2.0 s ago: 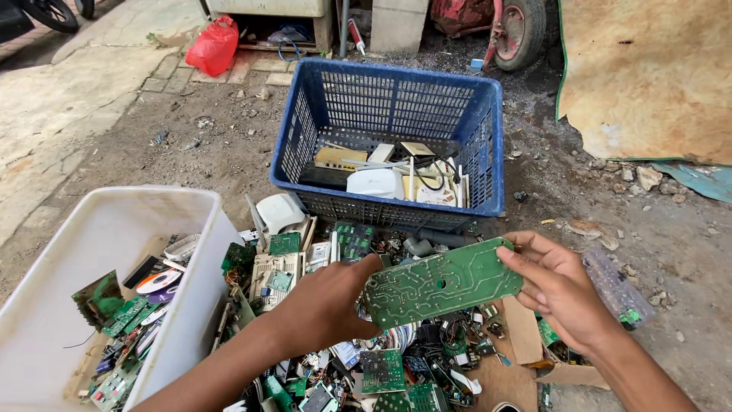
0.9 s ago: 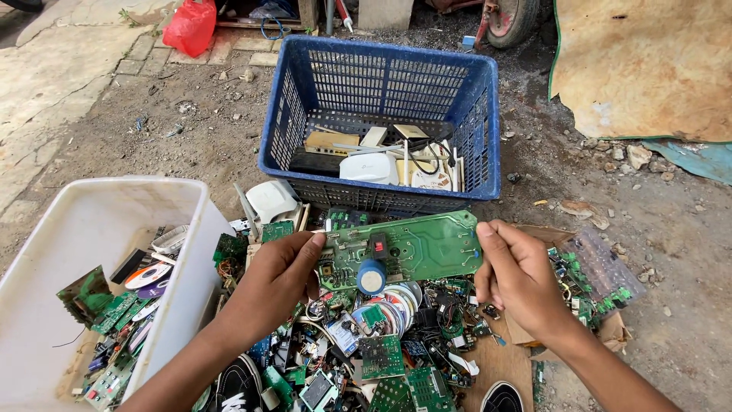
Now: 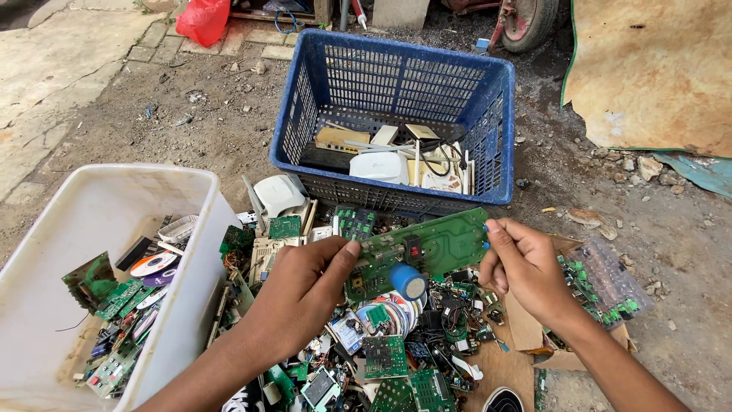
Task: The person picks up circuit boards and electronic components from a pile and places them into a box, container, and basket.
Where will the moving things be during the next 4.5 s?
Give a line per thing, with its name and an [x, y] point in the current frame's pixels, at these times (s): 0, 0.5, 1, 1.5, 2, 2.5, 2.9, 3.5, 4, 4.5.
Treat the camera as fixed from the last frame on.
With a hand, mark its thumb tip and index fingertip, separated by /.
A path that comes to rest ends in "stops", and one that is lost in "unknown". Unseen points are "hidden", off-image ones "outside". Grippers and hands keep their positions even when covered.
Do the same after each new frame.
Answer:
long green circuit board with blue capacitor: [414, 253] [405, 246] [414, 238] [381, 263] [305, 249] [187, 238] [184, 225] [176, 233] stops
white plastic tub: [109, 286] [109, 286] [109, 286] [109, 286] [72, 297] [87, 289] [91, 279] [89, 277] [80, 286] [111, 279]
left hand: [355, 243]/[333, 287] [332, 231]/[338, 259] [341, 263]/[355, 246] [302, 246]/[307, 228] [185, 295]/[183, 285] [198, 309]/[182, 311] [200, 308]/[188, 312] [199, 305]/[188, 309] [183, 314]/[178, 318] [335, 268]/[320, 264]
right hand: [489, 230]/[490, 259] [491, 229]/[475, 252] [483, 234]/[476, 215] [431, 290]/[420, 259] [340, 268]/[339, 245] [208, 245]/[219, 235] [186, 226]/[201, 221] [176, 230]/[177, 228] [269, 249]/[259, 250] [439, 305]/[426, 312]

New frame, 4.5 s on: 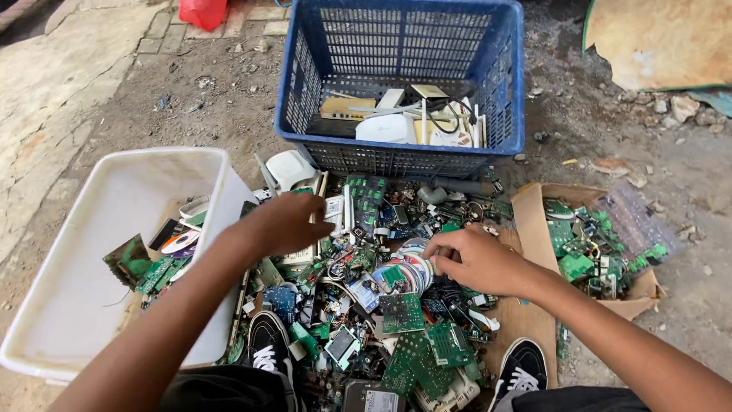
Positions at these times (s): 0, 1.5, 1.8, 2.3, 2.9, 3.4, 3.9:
small plain green circuit board: [392, 276] hidden hidden [398, 244] [413, 248] [400, 247] [404, 220]
left hand: [333, 229]/[320, 227] [351, 276]/[355, 264] [347, 272]/[349, 273] [365, 250]/[375, 215] [406, 276]/[382, 246] [401, 260]/[378, 278] [397, 237]/[393, 198]
right hand: [438, 257]/[426, 265] [394, 274]/[389, 270] [391, 266]/[394, 268] [401, 232]/[389, 232] [431, 267]/[417, 216] [415, 248]/[415, 254] [424, 227]/[422, 246]

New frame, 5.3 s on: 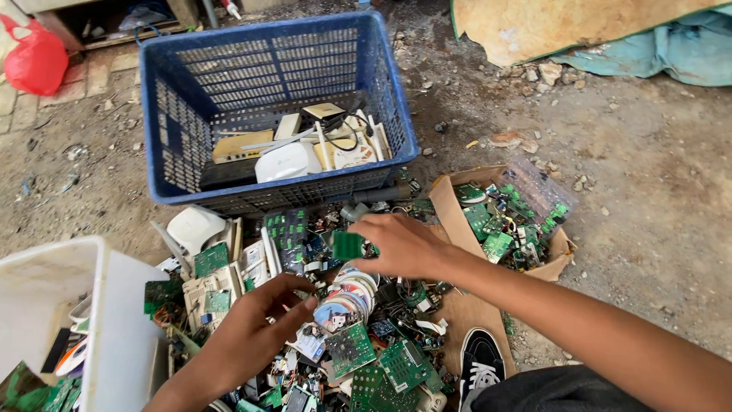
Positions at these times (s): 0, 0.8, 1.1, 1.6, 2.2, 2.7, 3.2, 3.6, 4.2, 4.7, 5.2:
square green circuit board with red wire: [350, 349] [350, 349] [350, 349] [350, 349] [350, 349] [347, 348] [358, 342] [360, 350] [330, 319] [328, 304] [328, 307]
left hand: [312, 300]/[320, 294] [454, 289]/[451, 296] [457, 291]/[454, 299] [395, 292]/[394, 299] [331, 296]/[337, 301] [315, 357]/[322, 359] [323, 341]/[322, 335] [328, 345]/[327, 343] [291, 322]/[290, 312] [278, 346]/[262, 302] [269, 354]/[261, 313]
right hand: [353, 266]/[351, 236] [499, 248]/[497, 242] [491, 239]/[491, 231] [424, 253]/[420, 255] [336, 301]/[339, 301] [334, 344]/[330, 333] [358, 337]/[358, 320] [369, 330]/[366, 327] [344, 317]/[343, 295] [368, 330]/[364, 282] [364, 352]/[364, 300]

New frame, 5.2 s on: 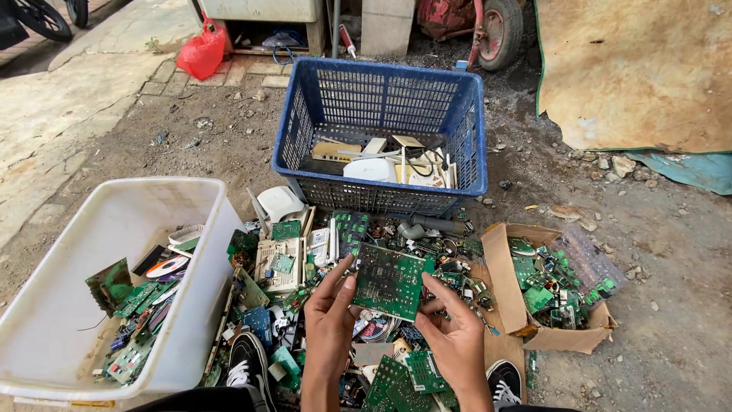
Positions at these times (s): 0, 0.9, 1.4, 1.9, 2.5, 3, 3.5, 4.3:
square green circuit board with red wire: [389, 282] [379, 285] [380, 279] [392, 262] [526, 278] [545, 275] stops
left hand: [354, 283]/[352, 257] [358, 294]/[346, 276] [361, 290]/[360, 288] [391, 276]/[390, 266] [525, 295]/[518, 277] [552, 305]/[553, 292] [500, 286]/[506, 281] [360, 309]/[367, 309]
right hand: [416, 316]/[427, 276] [399, 305]/[390, 310] [394, 304]/[382, 312] [405, 285]/[396, 281] [509, 297]/[505, 288] [522, 298]/[523, 290] [502, 289]/[506, 280] [387, 315]/[384, 309]

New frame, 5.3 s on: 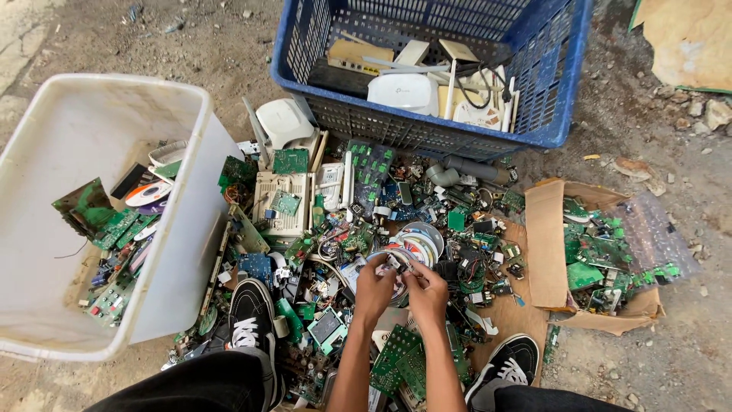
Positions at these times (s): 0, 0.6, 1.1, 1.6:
tiny circuit module with metal connector: [397, 261] [418, 236] [416, 242] [403, 255]
left hand: [393, 270]/[387, 253] [407, 249]/[395, 237] [404, 264]/[387, 234] [385, 247]/[384, 222]
right hand: [408, 275]/[409, 262] [430, 259]/[436, 235] [424, 264]/[435, 225] [411, 284]/[431, 225]

